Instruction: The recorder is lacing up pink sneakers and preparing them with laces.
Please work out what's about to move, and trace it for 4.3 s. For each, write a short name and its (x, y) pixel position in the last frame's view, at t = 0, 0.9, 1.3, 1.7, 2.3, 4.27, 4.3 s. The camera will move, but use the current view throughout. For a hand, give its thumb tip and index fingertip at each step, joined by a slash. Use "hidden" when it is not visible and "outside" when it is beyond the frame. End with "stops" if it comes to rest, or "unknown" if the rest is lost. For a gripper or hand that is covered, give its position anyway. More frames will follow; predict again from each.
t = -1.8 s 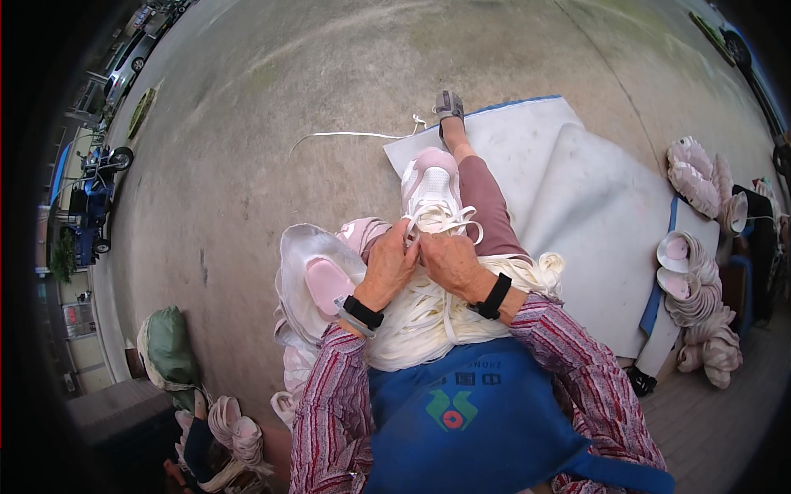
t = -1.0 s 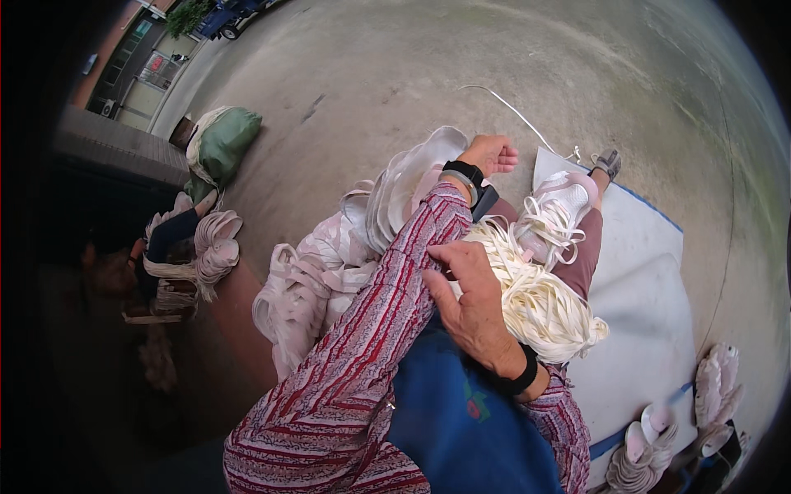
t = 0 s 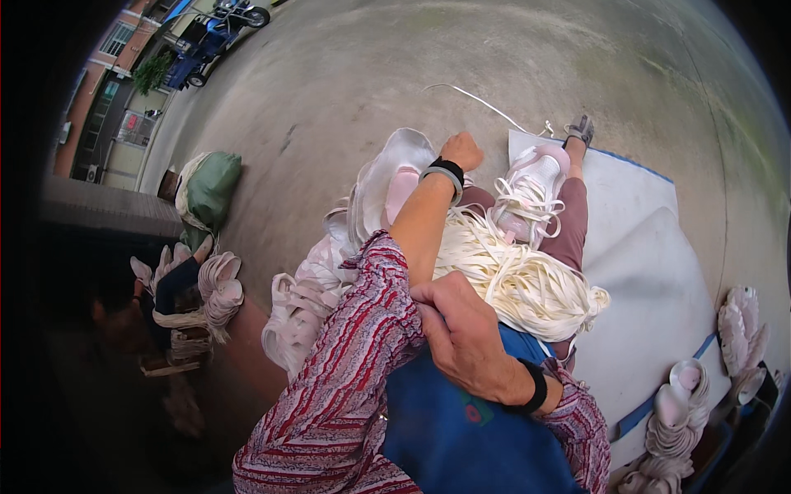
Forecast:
left hand: (470, 149)/(468, 152) (491, 126)/(493, 132) (492, 140)/(491, 145) (514, 152)/(507, 150) (510, 161)/(505, 160) (502, 157)/(502, 164) (512, 171)/(512, 178)
right hand: (421, 311)/(420, 292) (421, 303)/(453, 242) (407, 407)/(389, 348) (396, 430)/(366, 402) (424, 315)/(455, 255) (563, 199)/(553, 200) (579, 193)/(570, 195)

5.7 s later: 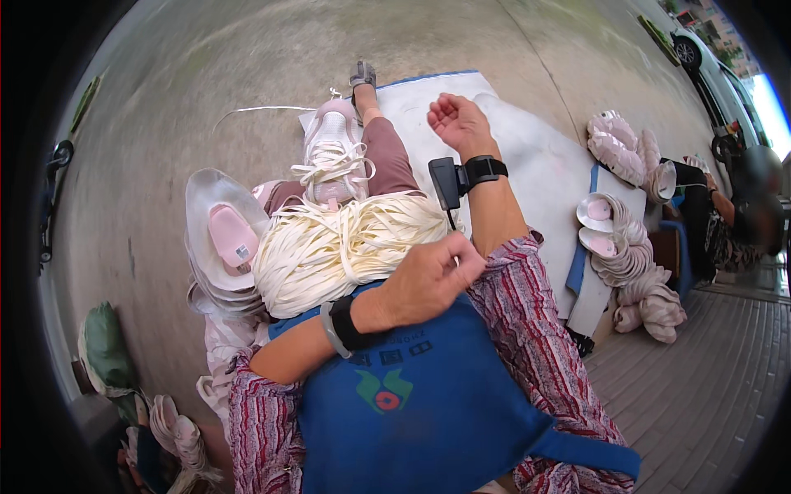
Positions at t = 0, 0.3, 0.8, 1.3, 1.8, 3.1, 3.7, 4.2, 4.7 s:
left hand: (481, 268)/(477, 264) (476, 320)/(474, 313) (409, 299)/(412, 283) (194, 346)/(200, 280) (238, 440)/(210, 406) (296, 333)/(227, 208) (361, 354)/(252, 113) (344, 319)/(237, 47) (277, 209)/(249, 111)
right hand: (437, 100)/(436, 102) (473, 80)/(470, 74) (420, 142)/(417, 148) (570, 267)/(518, 202) (672, 458)/(678, 460) unknown

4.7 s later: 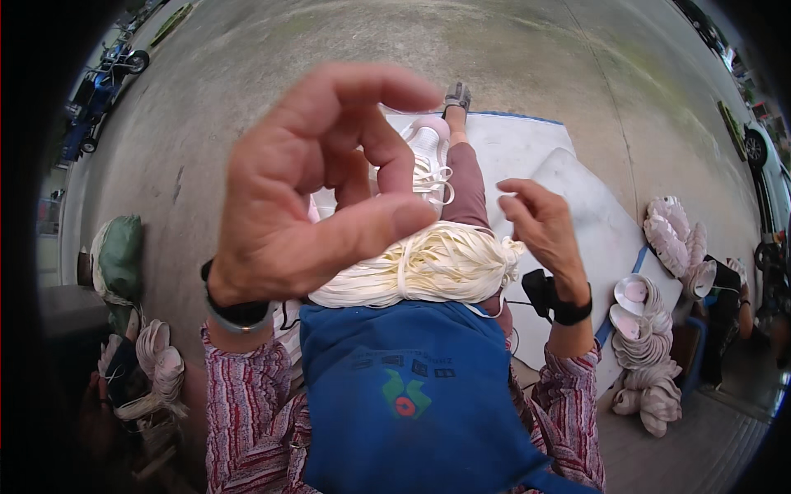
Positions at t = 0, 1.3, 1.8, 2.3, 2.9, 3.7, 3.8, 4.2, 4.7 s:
laced pink and white sneaker upper: (425, 161) (412, 179) (419, 178) (407, 180) (405, 170) (401, 181) (386, 185) (277, 215) (295, 201)
unlaced pink and white sneaker upper: hidden hidden hidden hidden hidden hidden (432, 158) (411, 178) (418, 180)
left hand: (406, 222)/(396, 113) (405, 257)/(389, 237) (387, 281)/(376, 278) (331, 250)/(316, 239) (386, 216)/(373, 200) (393, 182)/(384, 185) (373, 174)/(365, 177) (245, 212)/(254, 213) (273, 205)/(262, 192)
right hand: (509, 200)/(504, 191) (432, 173)/(444, 165) (442, 160)/(435, 167) (437, 181)/(430, 168) (421, 169)/(419, 160) (439, 155)/(414, 166) (431, 159)/(413, 170) (412, 205)/(412, 184) (421, 201)/(423, 190)

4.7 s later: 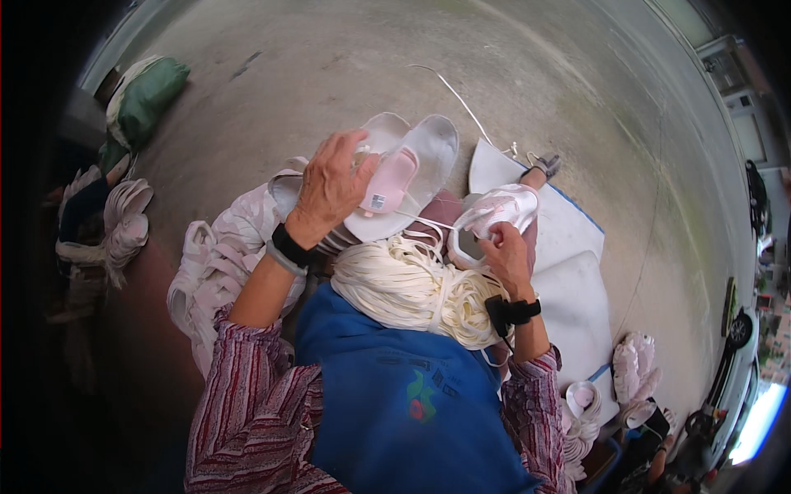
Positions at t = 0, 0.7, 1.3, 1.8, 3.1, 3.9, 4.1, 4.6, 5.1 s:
left hand: (371, 165)/(366, 145) (461, 225)/(483, 192) (458, 222)/(494, 200) (460, 242)/(490, 205) (456, 250)/(489, 216) (450, 260)/(482, 238) (451, 258)/(479, 241) (503, 351)/(528, 317) (502, 351)/(527, 323)
right hand: (487, 242)/(493, 233) (478, 252)/(495, 239) (475, 324)/(479, 321) (466, 260)/(487, 249) (492, 254)/(502, 244) (510, 252)/(512, 245) (559, 302)/(554, 300) (530, 336)/(530, 326) (525, 341)/(527, 330)

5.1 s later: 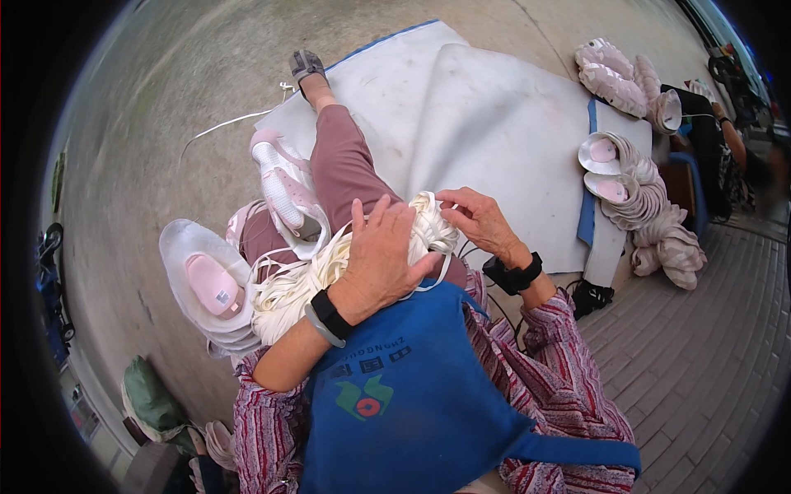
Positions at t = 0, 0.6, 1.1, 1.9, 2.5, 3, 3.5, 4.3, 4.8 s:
unlaced pink and white sneaker upper: (288, 194) (288, 194) (288, 194) (288, 194) (288, 194) (288, 194) (288, 194) (286, 184) (299, 179)
single flat white shoelace: hidden hidden (513, 185) (350, 155) (412, 202) (410, 139) (405, 159) (313, 237) (321, 235)
left hand: (427, 259)/(412, 212) (423, 258)/(412, 210) (428, 263)/(423, 214) (385, 225)/(394, 199) (316, 155)/(337, 178) (388, 163)/(409, 195) (248, 168)/(284, 192) (282, 222)/(270, 225) (313, 222)/(288, 217)
right hand: (448, 213)/(439, 201) (445, 201)/(444, 200) (573, 158)/(572, 159) (330, 108)/(321, 108) (480, 202)/(486, 205) (558, 157)/(568, 151) (533, 80)/(517, 95) (316, 214)/(330, 193) (334, 218)/(346, 208)

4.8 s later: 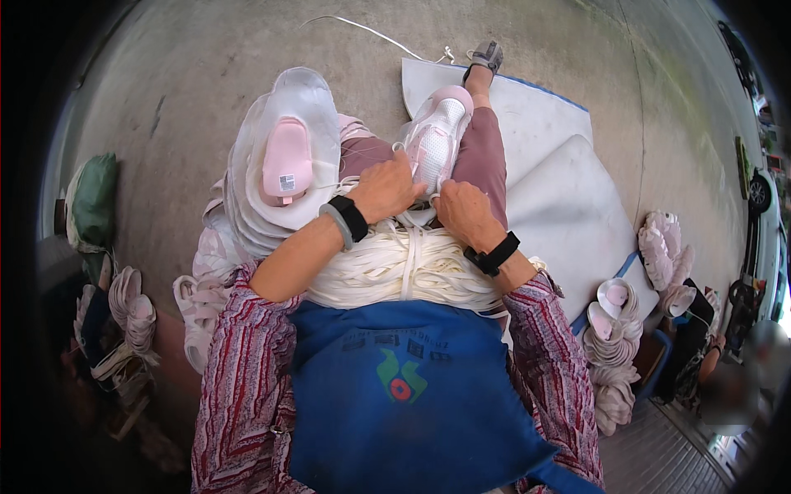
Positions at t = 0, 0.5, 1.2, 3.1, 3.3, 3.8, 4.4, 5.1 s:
single flat white shoelace: (414, 204) (426, 204) (412, 212) (376, 168) (377, 170) (409, 186) (405, 144) (403, 161)
left hand: (420, 189)/(397, 165) (420, 187)/(430, 175) (414, 162)/(406, 154) (298, 131)/(284, 104) (299, 116)/(291, 91) (378, 194)/(380, 184) (366, 148)/(363, 154) (270, 484)/outside
right hand: (436, 200)/(450, 200) (443, 195)/(449, 200) (441, 197)/(445, 199) (475, 209)/(471, 213) (486, 212)/(482, 210) (475, 209)/(477, 208) (467, 205)/(465, 195) (467, 197)/(461, 193)

